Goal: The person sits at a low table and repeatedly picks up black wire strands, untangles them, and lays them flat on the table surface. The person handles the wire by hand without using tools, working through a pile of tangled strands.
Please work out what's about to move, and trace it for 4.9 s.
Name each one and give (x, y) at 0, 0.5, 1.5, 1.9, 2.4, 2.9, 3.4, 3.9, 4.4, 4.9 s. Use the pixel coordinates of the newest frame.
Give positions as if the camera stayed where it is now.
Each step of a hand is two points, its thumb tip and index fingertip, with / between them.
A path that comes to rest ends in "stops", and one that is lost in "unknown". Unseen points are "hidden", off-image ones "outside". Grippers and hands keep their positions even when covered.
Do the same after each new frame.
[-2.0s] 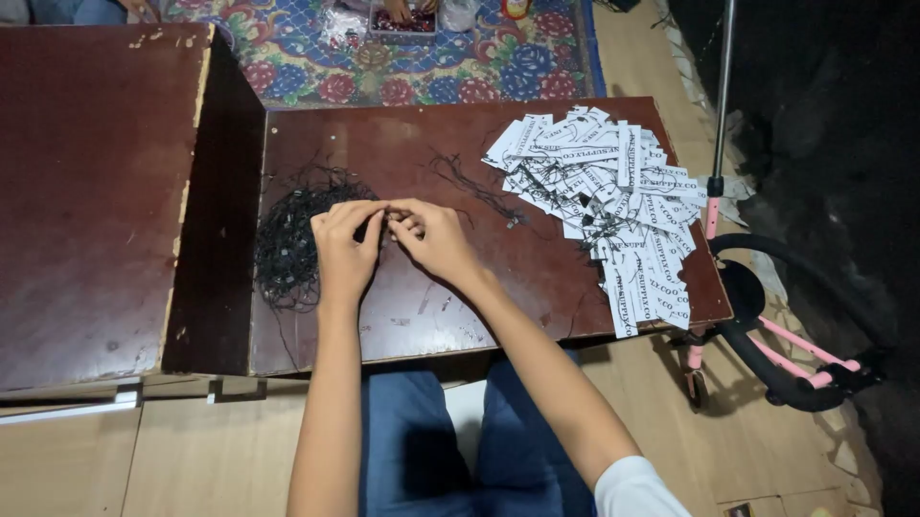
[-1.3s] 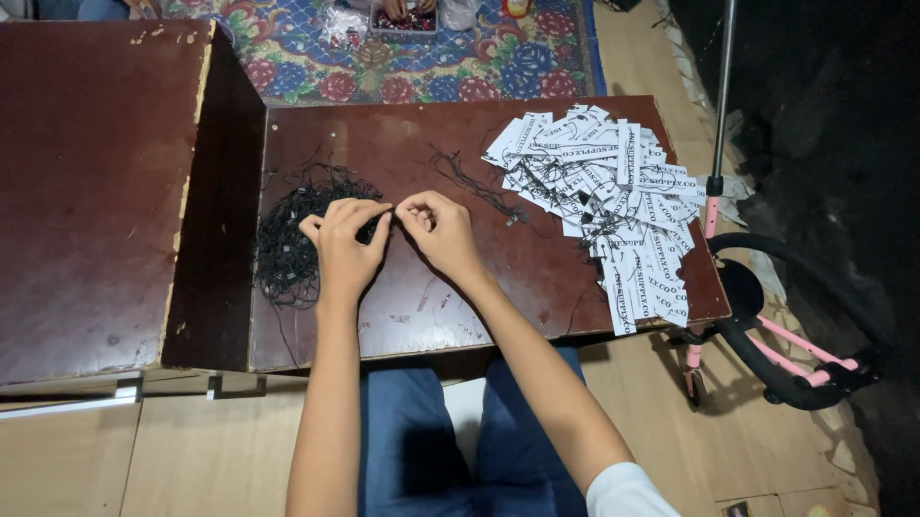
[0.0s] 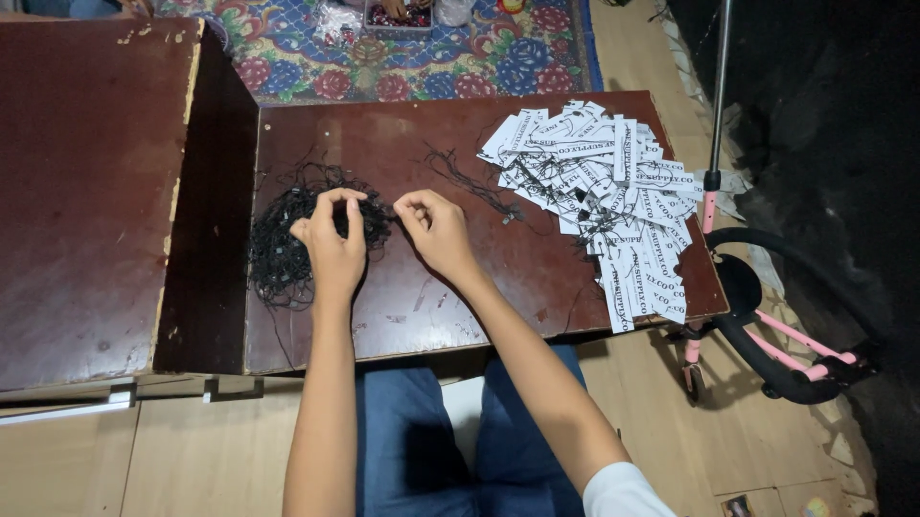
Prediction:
single black strand: (388, 204) (388, 206) (396, 196) (404, 192) (413, 186) (428, 181) (414, 184) (425, 186) (433, 202) (441, 190)
left hand: (356, 202)/(359, 199) (379, 206)/(382, 203) (382, 219)/(381, 208) (381, 208)/(375, 162) (322, 197)/(286, 173) (422, 182)/(426, 173) (403, 172)/(406, 167) (395, 151)/(394, 150) (379, 145)/(377, 138) (436, 171)/(437, 154)
right hand: (400, 208)/(399, 206) (399, 210)/(399, 208) (419, 193)/(417, 190) (421, 189)/(422, 187) (423, 187)/(424, 187) (434, 180)/(431, 178) (423, 188)/(424, 189) (448, 206)/(455, 211) (470, 233)/(474, 236) (450, 192)/(453, 175)

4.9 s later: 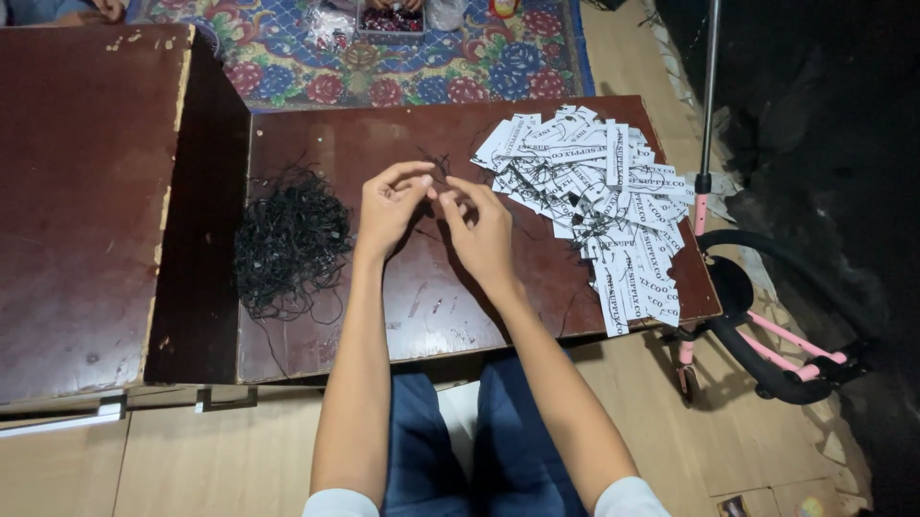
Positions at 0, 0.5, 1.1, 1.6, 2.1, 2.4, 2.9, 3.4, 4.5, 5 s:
bundle of straightened black strands: (443, 168) (443, 168) (443, 168) (443, 168) (464, 191) (472, 197) (465, 196) (456, 189) (438, 191) (438, 193)
single black strand: (436, 195) (434, 193) (477, 190) (464, 192) hidden hidden hidden hidden hidden hidden
left hand: (430, 176)/(431, 160) (440, 186)/(434, 160) (443, 191)/(444, 174) (424, 169)/(424, 164) (422, 177)/(436, 153) (449, 192)/(459, 179) (444, 176)/(447, 173) (425, 168)/(426, 168) (394, 195)/(393, 196) (393, 197)/(393, 197)
right hand: (444, 198)/(447, 181) (441, 193)/(440, 187) (519, 194)/(518, 195) (507, 221)/(512, 223) (489, 225)/(510, 199) (493, 223)/(501, 213) (483, 230)/(486, 223) (476, 215)/(475, 210) (482, 197)/(477, 189) (489, 201)/(480, 185)

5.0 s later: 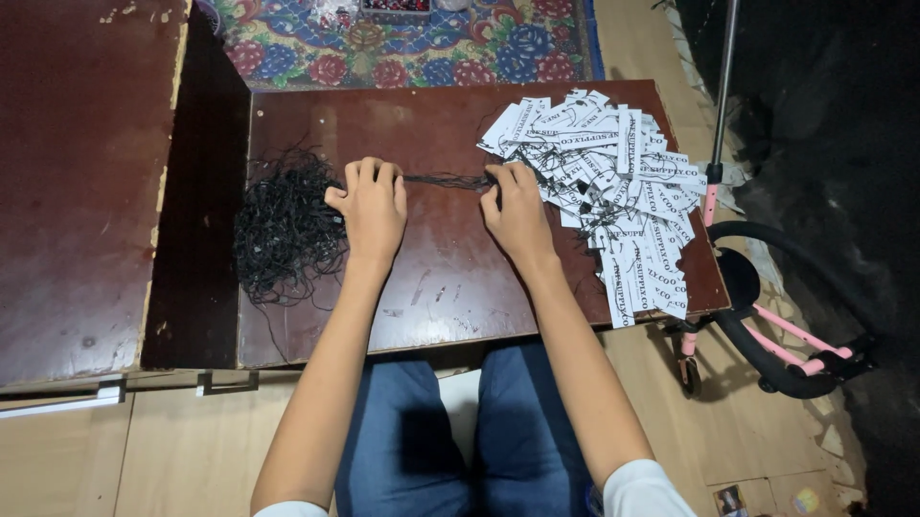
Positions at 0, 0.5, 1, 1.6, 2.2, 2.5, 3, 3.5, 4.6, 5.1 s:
left hand: (396, 183)/(397, 182) (395, 186)/(396, 183) (395, 186)/(396, 183) (392, 180)/(396, 177) (383, 189)/(389, 186) (386, 182)/(390, 171) (351, 187)/(356, 169) (342, 186)/(348, 169) (362, 239)/(359, 232) (356, 226)/(350, 217)
right hand: (496, 188)/(487, 171) (508, 182)/(498, 168) (516, 175)/(506, 168) (468, 187)/(466, 176) (480, 190)/(477, 185) (489, 170)/(488, 165) (504, 160)/(506, 160) (487, 172)/(485, 168) (297, 223)/(295, 223) (299, 199)/(302, 202)

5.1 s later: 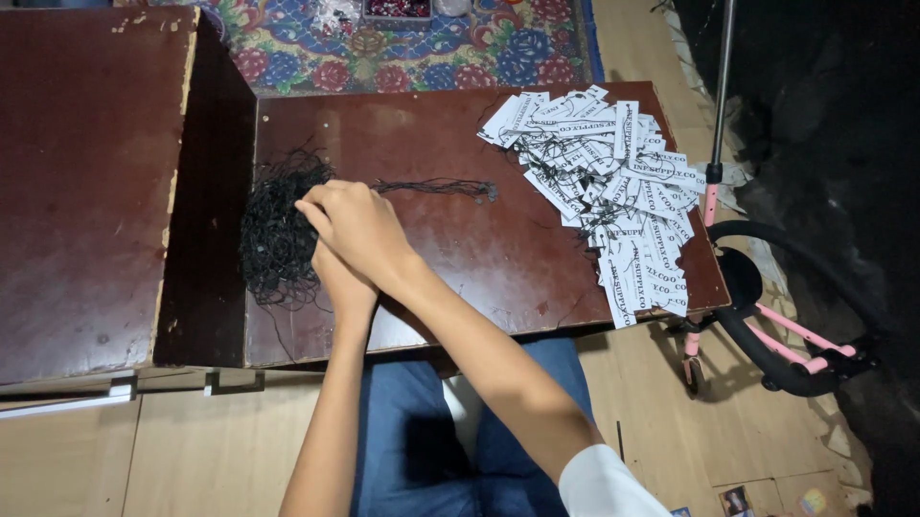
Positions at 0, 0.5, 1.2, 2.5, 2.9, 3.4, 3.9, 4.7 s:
tangled pile of black strands: (285, 231) (284, 236) (286, 229) (293, 208) (283, 231) stops
single black strand: hidden (291, 195) (336, 189) (394, 210) (434, 209) (439, 203) (430, 192) (441, 183)
left hand: (360, 230)/(353, 222) (350, 222)/(343, 206) (330, 231)/(316, 214) (284, 224)/(260, 226) (423, 209)/(440, 172) (437, 202)/(442, 201) (386, 185)/(394, 184) (382, 185)/(378, 191)
right hand: (303, 205)/(306, 208) (294, 202)/(293, 188) (351, 180)/(349, 177) (439, 206)/(438, 194) (441, 203)/(442, 192) (440, 208)/(439, 200) (457, 194)/(455, 199) (502, 175)/(504, 171)

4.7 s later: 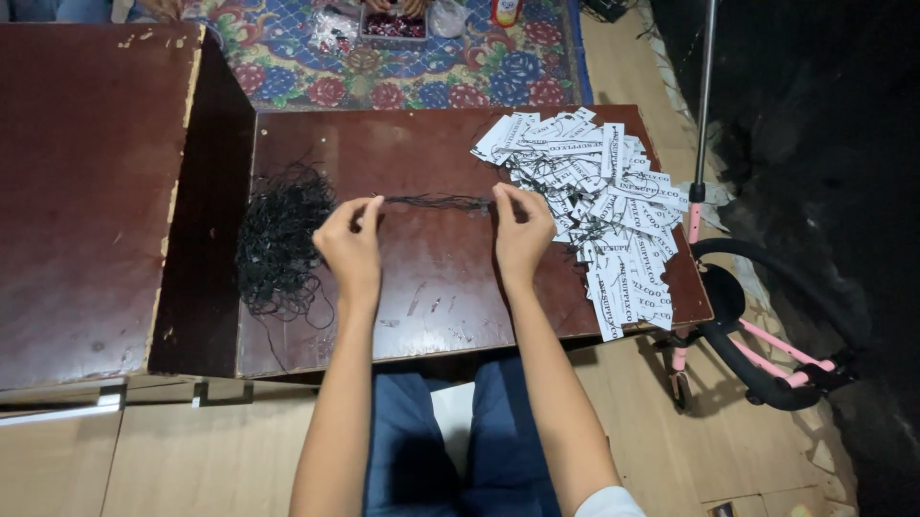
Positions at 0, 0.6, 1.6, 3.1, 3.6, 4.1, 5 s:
single black strand: hidden hidden hidden (372, 229) (371, 223) (400, 205) (404, 203)
left hand: (382, 197)/(377, 203) (364, 203)/(365, 200) (336, 213)/(335, 195) (356, 230)/(357, 232) (344, 230)/(347, 228) (398, 211)/(400, 202) (400, 207)/(410, 192)
right hand: (497, 190)/(500, 186) (489, 205)/(490, 197) (492, 203)/(491, 200) (395, 218)/(391, 215) (396, 222)/(393, 219) (408, 210)/(402, 198) (407, 206)/(408, 203)

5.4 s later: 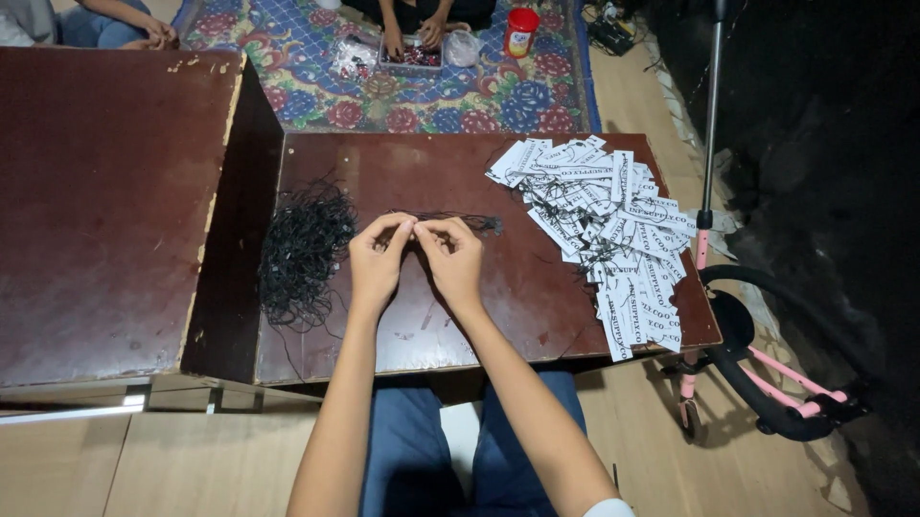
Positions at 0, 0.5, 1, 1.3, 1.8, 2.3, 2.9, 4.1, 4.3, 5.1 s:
single black strand: (414, 224) (389, 227) (415, 236) (437, 222) (440, 219) (440, 218) (444, 218) hidden hidden hidden
left hand: (408, 223)/(414, 221) (326, 216)/(334, 215) (339, 210)/(343, 207) (357, 207)/(361, 205) (373, 210)/(374, 212) (375, 212)/(377, 214) (376, 215)/(381, 216) (354, 247)/(363, 228) (354, 243)/(356, 235) (344, 236)/(345, 236)
right hand: (416, 227)/(418, 223) (411, 232)/(415, 233) (463, 246)/(466, 244) (488, 234)/(485, 229) (502, 221)/(501, 218) (497, 227)/(497, 221) (508, 226)/(502, 217) (413, 257)/(411, 250) (375, 249)/(370, 238) (358, 251)/(356, 242)

